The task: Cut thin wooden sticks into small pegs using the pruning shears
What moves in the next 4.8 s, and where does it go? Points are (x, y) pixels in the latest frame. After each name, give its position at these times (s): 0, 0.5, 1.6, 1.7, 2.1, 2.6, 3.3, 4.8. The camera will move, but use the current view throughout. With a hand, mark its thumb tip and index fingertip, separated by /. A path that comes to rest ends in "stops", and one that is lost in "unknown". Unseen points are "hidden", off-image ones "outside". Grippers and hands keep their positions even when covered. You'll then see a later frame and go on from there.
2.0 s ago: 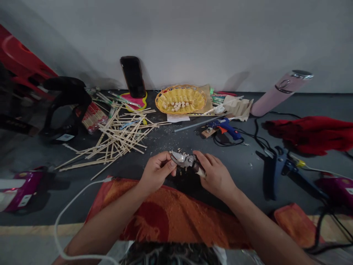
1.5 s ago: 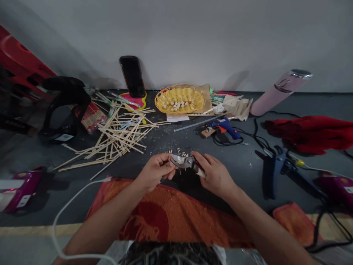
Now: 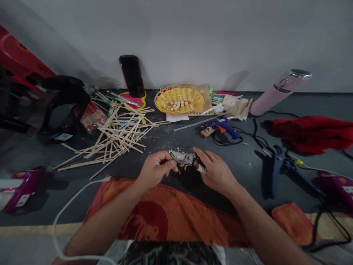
pruning shears with red and white handles: (191, 160) (192, 164) (192, 165) (192, 165) (192, 160) (193, 165) (194, 168) (194, 165)
short thin wooden stick: (173, 162) (169, 167) (168, 168) (168, 167) (173, 163) (168, 167) (169, 172) (168, 169)
left hand: (177, 160)/(174, 165) (178, 164)/(176, 170) (177, 166)/(174, 172) (176, 164)/(174, 170) (177, 161)/(174, 165) (177, 167)/(175, 173) (176, 173)/(175, 180) (177, 170)/(174, 175)

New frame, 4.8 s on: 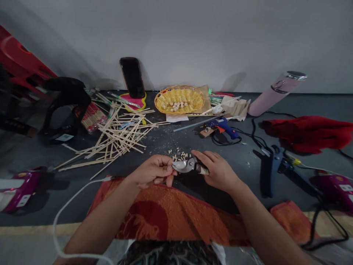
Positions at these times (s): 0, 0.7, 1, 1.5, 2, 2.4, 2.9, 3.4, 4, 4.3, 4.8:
pruning shears with red and white handles: (194, 164) (197, 164) (205, 150) (208, 157) stops
short thin wooden stick: (168, 168) (159, 165) (171, 166) (186, 173) (186, 174) (185, 170) (185, 169) (185, 169) (181, 171) (179, 167) (166, 153)
left hand: (177, 169)/(174, 175) (162, 163)/(159, 176) (176, 161)/(175, 170) (181, 172)/(182, 175) (181, 173)/(182, 176) (181, 170)/(181, 174) (182, 170)/(184, 172) (183, 170)/(184, 172) (180, 172)/(178, 178) (178, 166)/(175, 173) (167, 152)/(167, 159)
right hand: (202, 167)/(192, 153) (204, 164)/(195, 149) (206, 160)/(208, 145) (192, 172)/(188, 177) (189, 173)/(187, 181) (190, 171)/(191, 178) (192, 171)/(189, 173) (191, 171)/(189, 172) (189, 170)/(188, 171) (188, 169)/(187, 170) (185, 168)/(181, 169)

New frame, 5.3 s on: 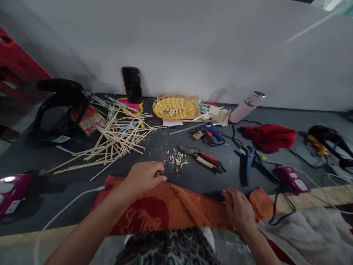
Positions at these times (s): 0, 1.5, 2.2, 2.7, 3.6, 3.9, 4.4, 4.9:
short thin wooden stick: hidden hidden (167, 180) (166, 165) (174, 160) stops
orange patterned towel: (179, 206) (180, 198) stops
left hand: (165, 176)/(162, 174) (152, 168)/(154, 165) (164, 179)/(166, 180) (170, 168)/(171, 164) (178, 161)/(180, 161) (177, 161)/(179, 161) (178, 165)/(180, 166) (178, 164)/(179, 164)
right hand: (225, 193)/(222, 191) (200, 157)/(197, 157) (182, 170)/(179, 171) (185, 154)/(183, 157) (183, 162)/(180, 165) (183, 163)/(180, 164) (182, 164)/(182, 168) (184, 163)/(183, 167)

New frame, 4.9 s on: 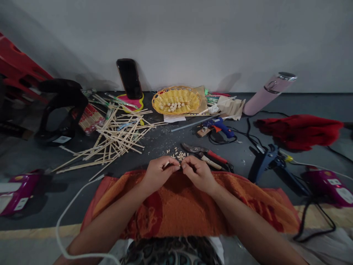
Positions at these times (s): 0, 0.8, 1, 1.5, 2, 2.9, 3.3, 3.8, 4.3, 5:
short thin wooden stick: (173, 164) (169, 154) (169, 154) (167, 153) (169, 155) (178, 164) (178, 164) (179, 168) (178, 164) (178, 165)
left hand: (177, 166)/(178, 166) (169, 155)/(176, 152) (169, 155)/(175, 152) (168, 155)/(170, 152) (171, 156)/(173, 154) (180, 165)/(181, 167) stops
right hand: (184, 165)/(183, 169) (186, 159)/(183, 158) (187, 159)/(181, 158) (192, 156)/(186, 152) (182, 162)/(179, 163) (185, 163)/(183, 165) (186, 164)/(182, 163) (185, 166)/(185, 169) (182, 167)/(181, 165) (183, 165)/(181, 166)

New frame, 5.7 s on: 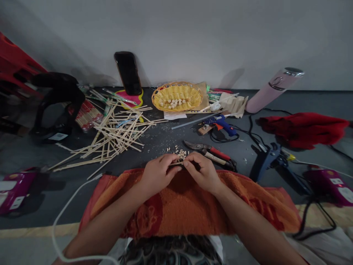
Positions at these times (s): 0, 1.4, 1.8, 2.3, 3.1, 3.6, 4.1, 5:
pruning shears with red and white handles: (208, 151) (208, 151) (208, 151) (208, 151) (208, 151) (211, 153) (223, 132) (187, 152)
short thin wooden stick: (176, 164) (180, 163) (180, 163) (180, 163) (170, 156) (169, 155) (170, 155) (167, 154)
left hand: (179, 167)/(179, 161) (177, 165)/(178, 165) (177, 165)/(177, 166) (177, 164)/(177, 166) (172, 158)/(172, 159) (171, 157)/(171, 160) (172, 157)/(172, 159) (168, 152)/(166, 157)
right hand: (185, 162)/(185, 166) (183, 165)/(182, 165) (183, 164)/(182, 165) (183, 165)/(182, 166) (190, 155)/(185, 156) (212, 159)/(213, 155) (221, 146)/(215, 137) (201, 166)/(191, 159)

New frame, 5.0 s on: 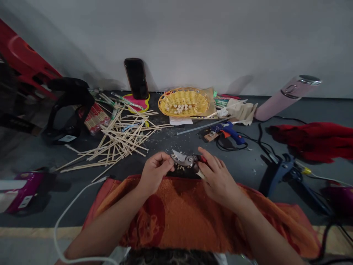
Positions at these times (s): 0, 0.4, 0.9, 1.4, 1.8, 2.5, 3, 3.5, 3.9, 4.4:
pruning shears with red and white handles: (193, 161) (192, 163) (193, 166) (193, 169) (193, 166) (193, 170) (195, 165) (194, 170) (194, 168) (194, 173)
short thin wooden stick: (172, 161) (172, 164) (172, 167) (171, 169) (173, 166) (170, 172) (175, 166) (169, 173) (171, 171) (169, 177)
left hand: (173, 159)/(170, 164) (176, 163)/(173, 168) (177, 167)/(175, 171) (177, 169)/(178, 173) (176, 164)/(175, 170) (178, 173)/(178, 175) (179, 166)/(177, 168) (179, 175)/(175, 177) (177, 169)/(176, 172) (178, 180)/(176, 183)
right hand: (206, 176)/(196, 167) (204, 176)/(195, 167) (202, 176)/(194, 155) (203, 174)/(193, 155) (202, 174)/(194, 156) (203, 175)/(193, 155) (205, 173)/(195, 155) (205, 176)/(193, 156) (204, 174)/(194, 156) (205, 177)/(192, 158)

